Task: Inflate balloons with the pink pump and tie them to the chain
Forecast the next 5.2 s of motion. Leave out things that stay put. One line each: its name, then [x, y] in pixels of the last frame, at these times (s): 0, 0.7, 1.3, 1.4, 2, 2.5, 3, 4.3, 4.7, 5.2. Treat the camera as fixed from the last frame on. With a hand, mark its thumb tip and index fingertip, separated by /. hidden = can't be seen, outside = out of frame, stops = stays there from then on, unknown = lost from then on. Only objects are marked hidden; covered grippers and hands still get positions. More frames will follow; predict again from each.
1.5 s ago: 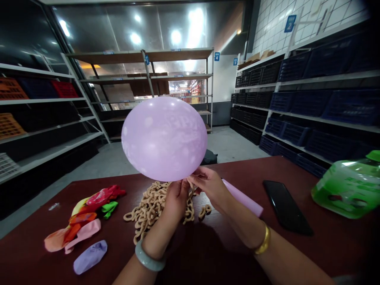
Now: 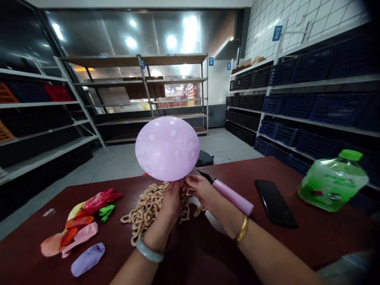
light purple balloon with white print: [167, 149] [170, 149] [131, 169] [128, 176] hidden hidden hidden hidden hidden hidden
plain lavender balloon: [88, 259] [88, 259] [88, 259] [88, 259] [91, 247] [168, 177] [179, 182] [179, 187] [164, 179] [163, 179]
pink hand pump with black nozzle: [229, 194] [229, 194] [229, 194] [229, 194] [229, 194] [229, 194] [229, 194] [229, 194] [225, 194] [205, 196]
left hand: [185, 179]/[183, 187] [176, 179]/[177, 185] [165, 180]/[171, 176] [166, 186]/[172, 182] [152, 189]/[155, 186] [172, 175]/[168, 170] [186, 182]/[183, 181] [178, 177]/[181, 178] [163, 175]/[167, 169] [161, 174]/[165, 169]
right hand: [185, 178]/[185, 182] [176, 177]/[177, 180] [146, 175]/[147, 172] [129, 197]/[128, 196] [102, 239]/[99, 241] [168, 177]/[172, 180] [183, 183]/[181, 175] [183, 187]/[180, 181] [216, 195]/[221, 187] [199, 200]/[199, 187]

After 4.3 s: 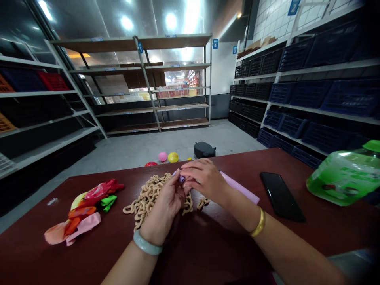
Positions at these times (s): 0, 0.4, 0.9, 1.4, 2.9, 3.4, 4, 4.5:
plain lavender balloon: [182, 180] [166, 171] [165, 171] [163, 171] [171, 168] [172, 170] [161, 170] [156, 169]
pink hand pump with black nozzle: [236, 186] [229, 186] [209, 188] [208, 186] [211, 184] [212, 185] [205, 187] [208, 187]
left hand: [180, 169]/[184, 169] [165, 166]/[169, 160] [163, 165]/[166, 160] [172, 166]/[174, 167] [169, 166]/[175, 164] [182, 169]/[183, 167] [173, 166]/[172, 168] [167, 164]/[166, 162]
right hand: [186, 180]/[183, 174] [220, 188]/[225, 179] [202, 193]/[203, 179] [202, 191]/[203, 177] [203, 189]/[206, 177] [205, 189]/[206, 176] [200, 192]/[201, 179] [202, 192]/[202, 179]

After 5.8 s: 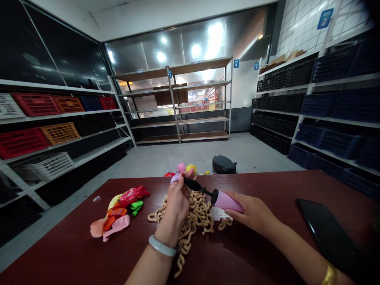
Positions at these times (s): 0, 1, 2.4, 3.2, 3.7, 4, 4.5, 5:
plain lavender balloon: [175, 179] [182, 183] [182, 169] [142, 174] [169, 172] [129, 174] [167, 175] [146, 171]
pink hand pump with black nozzle: [226, 202] [226, 201] [226, 201] [219, 217] [216, 209] stops
left hand: [182, 174]/[183, 173] [191, 179]/[193, 178] [195, 178]/[201, 176] [163, 173]/[163, 179] [190, 178]/[190, 185] [158, 172]/[156, 176] [189, 180]/[188, 185] [171, 174]/[169, 179]
right hand: [228, 211]/[223, 192] [227, 210]/[223, 191] [227, 210]/[222, 192] [221, 223]/[213, 207] [216, 221]/[213, 200] [222, 232]/[214, 202] [221, 227]/[215, 200] [220, 231]/[214, 201]

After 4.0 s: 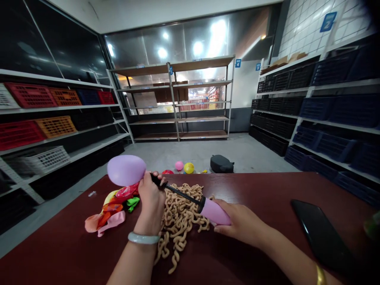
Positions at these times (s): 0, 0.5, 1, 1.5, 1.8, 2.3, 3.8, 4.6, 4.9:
plain lavender balloon: [126, 170] [164, 172] [143, 167] [152, 169] [164, 171] [127, 169] [165, 167] [134, 166] [160, 166]
pink hand pump with black nozzle: [214, 212] [215, 209] [213, 210] [219, 212] [216, 209] [216, 210] [217, 207] [222, 210] [218, 208]
left hand: [156, 169]/[154, 173] [186, 178]/[186, 183] [169, 171]/[166, 176] [179, 175]/[176, 179] [192, 179]/[192, 186] [154, 168]/[155, 173] [190, 180]/[191, 184] [161, 169]/[163, 174] [188, 177]/[188, 182]

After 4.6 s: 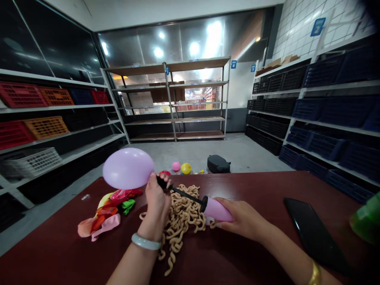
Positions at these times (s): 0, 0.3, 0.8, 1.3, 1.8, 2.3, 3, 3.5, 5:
plain lavender balloon: [128, 169] [155, 167] [136, 168] [139, 169] [146, 164] [128, 170] [125, 165] [137, 168] [144, 167]
pink hand pump with black nozzle: [217, 210] [213, 209] [212, 210] [216, 211] [210, 207] [216, 209] [209, 210] [218, 211] [207, 206]
left hand: [156, 171]/[158, 176] [183, 178]/[184, 183] [165, 173]/[167, 177] [169, 174]/[170, 179] [176, 174]/[177, 179] [164, 173]/[165, 178] [164, 172]/[165, 176] [170, 177]/[170, 181] [177, 177]/[177, 182]
right hand: [218, 226]/[211, 198] [214, 225]/[209, 198] [214, 228]/[208, 199] [218, 227]/[212, 201] [210, 226]/[206, 197] [217, 226]/[211, 198] [212, 230]/[206, 199] [221, 227]/[213, 203] [209, 218]/[208, 194]

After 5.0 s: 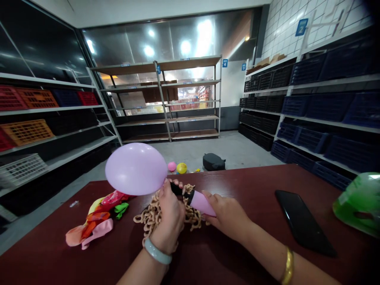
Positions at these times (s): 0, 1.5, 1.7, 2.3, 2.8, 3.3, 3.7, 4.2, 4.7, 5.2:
plain lavender balloon: [136, 169] [94, 175] [118, 169] [130, 168] [103, 174] [132, 171] [141, 167] [133, 157] [158, 163] [176, 161]
pink hand pump with black nozzle: [202, 203] [204, 206] [205, 206] [203, 205] [207, 206] [209, 202] [209, 206] [227, 192] [247, 199] [247, 199]
left hand: [171, 177]/[171, 182] [141, 175]/[141, 178] [158, 174]/[159, 179] [165, 175]/[167, 180] [150, 174]/[152, 178] [177, 180]/[181, 183] [179, 180]/[181, 181] [164, 177]/[166, 178] [180, 179]/[185, 172] [196, 186]/[197, 184]
right hand: [205, 215]/[203, 192] [209, 218]/[205, 194] [209, 216]/[206, 194] [207, 215]/[204, 193] [210, 218]/[206, 193] [208, 214]/[204, 187] [210, 216]/[199, 192] [229, 199]/[221, 178] [220, 187]/[218, 183] [197, 191]/[198, 192]

